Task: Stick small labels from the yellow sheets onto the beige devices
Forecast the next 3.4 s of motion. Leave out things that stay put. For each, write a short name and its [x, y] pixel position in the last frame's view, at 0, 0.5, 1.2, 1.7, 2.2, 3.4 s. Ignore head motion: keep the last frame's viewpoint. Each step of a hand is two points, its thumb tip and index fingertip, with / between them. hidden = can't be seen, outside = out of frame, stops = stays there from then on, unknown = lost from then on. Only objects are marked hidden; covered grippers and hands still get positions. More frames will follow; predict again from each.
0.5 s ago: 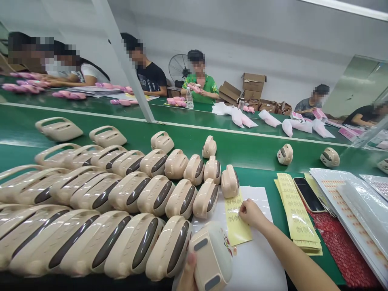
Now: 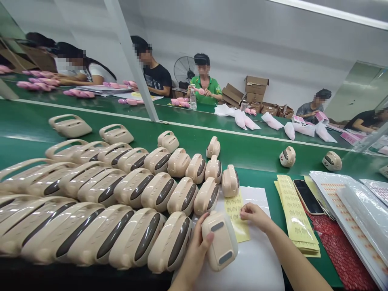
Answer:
beige device with handle: [219, 240] [219, 237] [224, 236] [224, 237] [224, 237] [218, 249]
left hand: [209, 228]/[209, 214] [210, 223]/[210, 210] [216, 222]/[217, 209] [216, 222]/[217, 209] [215, 223]/[216, 210] [197, 238]/[230, 238]
right hand: [240, 214]/[242, 215] [236, 213]/[240, 214] [232, 225]/[238, 224] [227, 232]/[233, 231] [227, 230]/[233, 231] [239, 231]/[240, 237]

